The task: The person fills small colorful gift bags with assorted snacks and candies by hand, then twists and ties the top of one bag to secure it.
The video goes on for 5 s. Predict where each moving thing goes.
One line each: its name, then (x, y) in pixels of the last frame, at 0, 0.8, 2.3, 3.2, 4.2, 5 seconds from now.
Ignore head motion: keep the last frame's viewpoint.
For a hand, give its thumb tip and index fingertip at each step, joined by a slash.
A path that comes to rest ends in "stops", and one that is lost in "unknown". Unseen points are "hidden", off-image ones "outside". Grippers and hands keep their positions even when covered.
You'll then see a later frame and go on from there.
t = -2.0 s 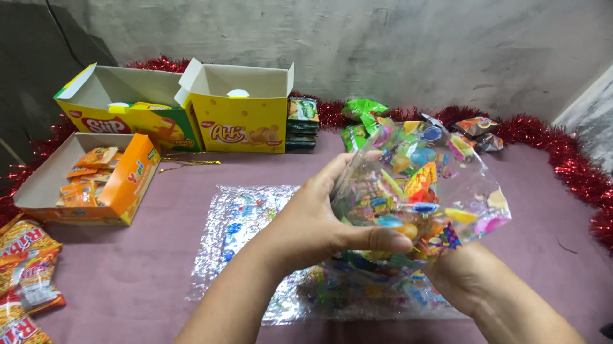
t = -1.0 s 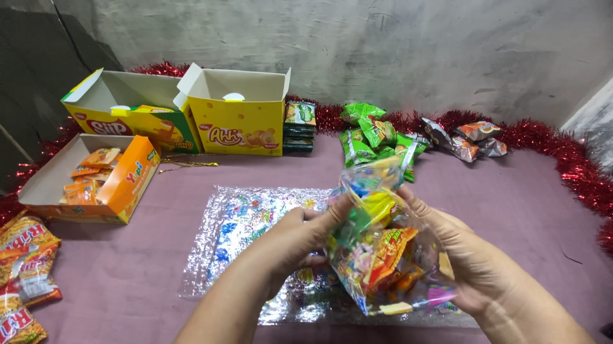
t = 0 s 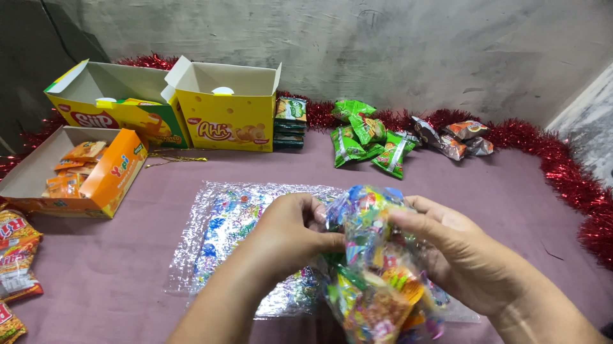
clear balloon-print gift bag filled with snacks: (378, 272) (377, 279) (387, 200) (383, 209) (340, 185) (304, 204)
left hand: (346, 246)/(319, 230) (383, 217)/(344, 227) (391, 216)/(364, 206) (327, 198)/(317, 203) (322, 101)/(361, 106) (245, 229)/(274, 177)
right hand: (390, 214)/(376, 203) (379, 223)/(382, 211) (384, 212)/(414, 205) (427, 191)/(455, 190) (354, 160)/(357, 111) (437, 125)/(423, 123)

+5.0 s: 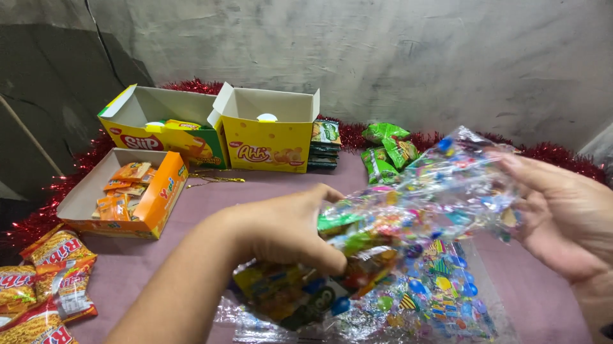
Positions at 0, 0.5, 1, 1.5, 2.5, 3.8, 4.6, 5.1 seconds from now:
clear balloon-print gift bag filled with snacks: (369, 234) (336, 254) (341, 260) (351, 250) (353, 232) (339, 265) (365, 284) (370, 300)
left hand: (336, 266)/(339, 207) (328, 251)/(344, 241) (323, 265)/(336, 269) (314, 263)/(331, 256) (289, 228)/(298, 229) (294, 249)/(291, 247) (319, 231)/(312, 264) (316, 254)/(306, 284)
right hand: (502, 159)/(483, 154) (440, 188)/(446, 151) (493, 152)/(491, 153) (517, 150)/(522, 144) (499, 170)/(519, 149) (545, 162)/(537, 184) unknown

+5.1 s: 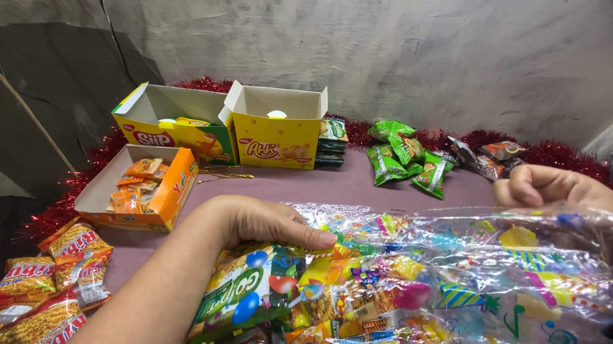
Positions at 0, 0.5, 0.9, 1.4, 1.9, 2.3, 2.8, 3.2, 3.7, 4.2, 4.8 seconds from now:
clear balloon-print gift bag filled with snacks: (383, 287) (378, 285) (385, 274) (379, 265) (362, 265) (335, 244) (327, 241) (330, 233) (333, 234) (344, 237) (341, 236)
left hand: (333, 241)/(320, 273) (332, 237)/(322, 267) (339, 227)/(325, 262) (332, 219)/(325, 250) (322, 219)/(308, 250) (303, 204)/(293, 235) (302, 204)/(291, 236) (302, 201)/(301, 226) (303, 199)/(300, 226) (320, 199)/(305, 225) (321, 198)/(310, 225)
right hand: (538, 210)/(537, 208) (548, 217)/(545, 216) (549, 199)/(540, 185) (523, 211)/(520, 203) (481, 210)/(507, 214) (486, 163)/(466, 168) (468, 188)/(464, 184) (491, 189)/(484, 188) (511, 179)/(508, 189) (469, 165)/(473, 169) (502, 139)/(497, 157)

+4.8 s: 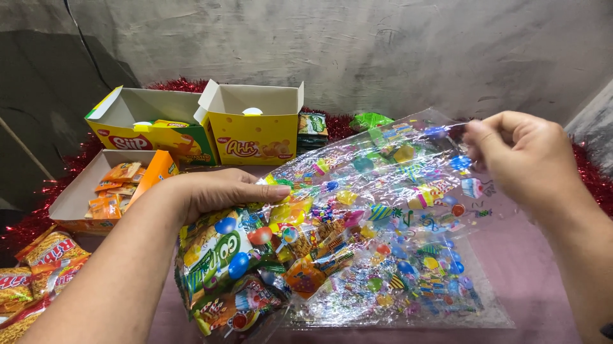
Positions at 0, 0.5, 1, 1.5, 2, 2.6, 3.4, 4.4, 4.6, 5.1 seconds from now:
clear balloon-print gift bag filled with snacks: (316, 229) (312, 224) (308, 219) (299, 213) (344, 182) (346, 174) (365, 203) (360, 189) (360, 188) (350, 169)
left hand: (292, 192)/(285, 220) (282, 197)/(271, 207) (280, 197)/(262, 208) (276, 186)/(256, 200) (309, 168)/(287, 164) (306, 125)/(313, 144) (390, 132)/(384, 134) (341, 107)/(253, 9) (293, 150)/(274, 129) (277, 102)/(299, 109)
right hand: (470, 124)/(465, 143) (470, 205)/(458, 196) (466, 193)/(465, 195) (478, 168)/(465, 177) (390, 168)/(386, 170) (408, 143)/(419, 130) (375, 153)/(377, 138) (390, 157)/(408, 158) (397, 152)/(426, 139) (425, 109)/(430, 118)

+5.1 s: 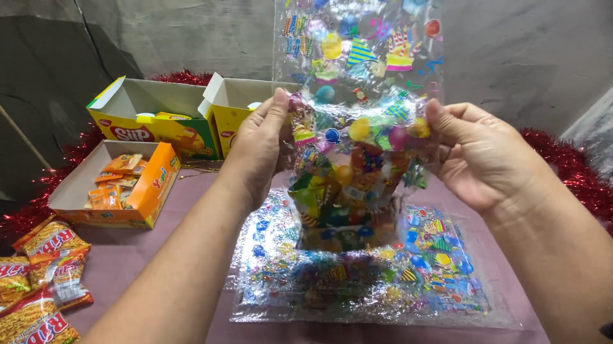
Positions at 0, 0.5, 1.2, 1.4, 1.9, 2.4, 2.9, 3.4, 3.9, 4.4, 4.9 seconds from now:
clear balloon-print gift bag filled with snacks: (352, 162) (345, 187) (332, 175) (341, 173) (323, 170) (330, 189) (340, 190) (378, 178) (323, 171) (319, 175) (231, 190)
left hand: (282, 92)/(303, 101) (373, 141)/(371, 131) (302, 92)/(279, 122) (306, 77)/(281, 109) (243, 117)/(241, 137) (257, 131)/(261, 145) (278, 92)/(267, 113) (334, 107)/(343, 103) (276, 129)/(260, 149) (269, 128)/(247, 159) (203, 125)/(167, 120)
right hand: (430, 104)/(434, 114) (353, 138)/(351, 131) (420, 147)/(350, 190) (397, 180)/(344, 195) (348, 212)/(371, 135) (339, 229)/(334, 156) (419, 159)/(349, 213) (422, 185)/(377, 191) (349, 204)/(413, 117) (342, 211)/(392, 145) (315, 209)/(289, 198)

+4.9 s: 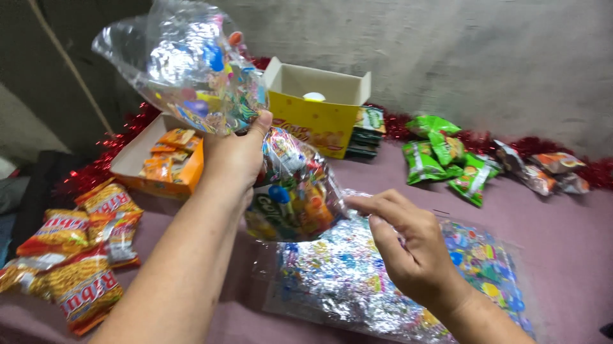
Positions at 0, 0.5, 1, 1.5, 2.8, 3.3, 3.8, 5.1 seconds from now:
clear balloon-print gift bag filled with snacks: (283, 182) (239, 205) (238, 203) (256, 203) (435, 229) (429, 225) (432, 224) (428, 245)
gold twist tie: hidden hidden (258, 153) (272, 151) hidden hidden (416, 183) (433, 207)
left hand: (267, 113)/(231, 103) (239, 139)/(203, 140) (232, 147)/(201, 154) (252, 146)/(227, 154) (439, 188)/(443, 183) (461, 180)/(444, 169) (495, 188)/(473, 153) (448, 186)/(430, 176)
right hand: (376, 219)/(347, 202) (300, 170)/(281, 158) (277, 166)/(270, 161) (285, 156)/(280, 151) (469, 203)/(464, 194) (472, 194)/(466, 189) (479, 191)/(477, 189) (437, 209)/(447, 201)

